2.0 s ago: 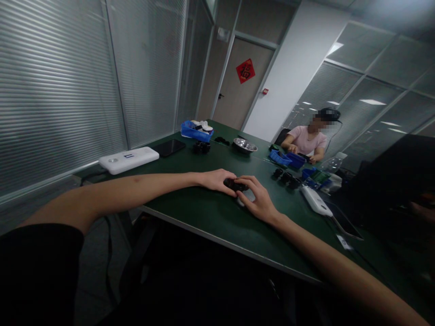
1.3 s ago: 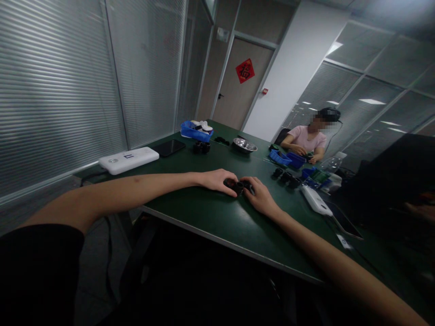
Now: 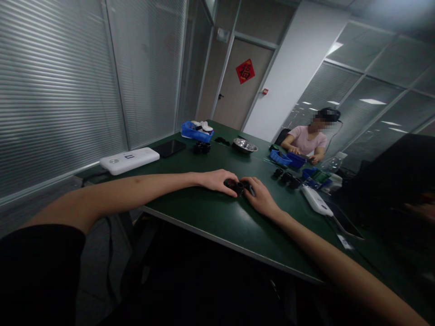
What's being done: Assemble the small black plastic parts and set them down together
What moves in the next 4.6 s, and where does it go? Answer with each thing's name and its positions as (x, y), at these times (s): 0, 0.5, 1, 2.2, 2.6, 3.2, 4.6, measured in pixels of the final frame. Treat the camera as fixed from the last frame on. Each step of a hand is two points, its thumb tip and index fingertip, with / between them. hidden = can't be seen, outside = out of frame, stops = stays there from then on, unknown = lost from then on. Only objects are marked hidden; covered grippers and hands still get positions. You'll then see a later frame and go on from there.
small black plastic part: (237, 186) (237, 185) (237, 186) (234, 186) (232, 181) (210, 155) (202, 150)
left hand: (236, 197)/(238, 188) (236, 197)/(238, 188) (236, 197)/(238, 188) (237, 196)/(237, 190) (236, 192)/(235, 184) (215, 164)/(206, 159) (224, 170)/(219, 163)
right hand: (245, 190)/(240, 182) (245, 190)/(240, 182) (245, 190)/(240, 182) (241, 193)/(233, 182) (241, 192)/(236, 175) (241, 192)/(237, 172) (242, 191)/(235, 182)

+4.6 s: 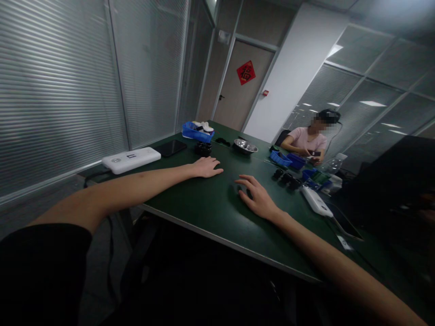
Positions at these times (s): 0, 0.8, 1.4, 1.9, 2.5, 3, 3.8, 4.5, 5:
small black plastic part: (294, 184) (294, 184) (240, 184) (236, 186) stops
left hand: (224, 170)/(220, 163) (224, 171)/(221, 164) (230, 185)/(234, 179) (237, 199)/(240, 190) (236, 199)/(242, 188) (236, 200)/(241, 190) stops
right hand: (242, 191)/(236, 182) (294, 183)/(296, 183) (243, 187)/(240, 184) (240, 193)/(239, 182) (241, 192)/(240, 180) stops

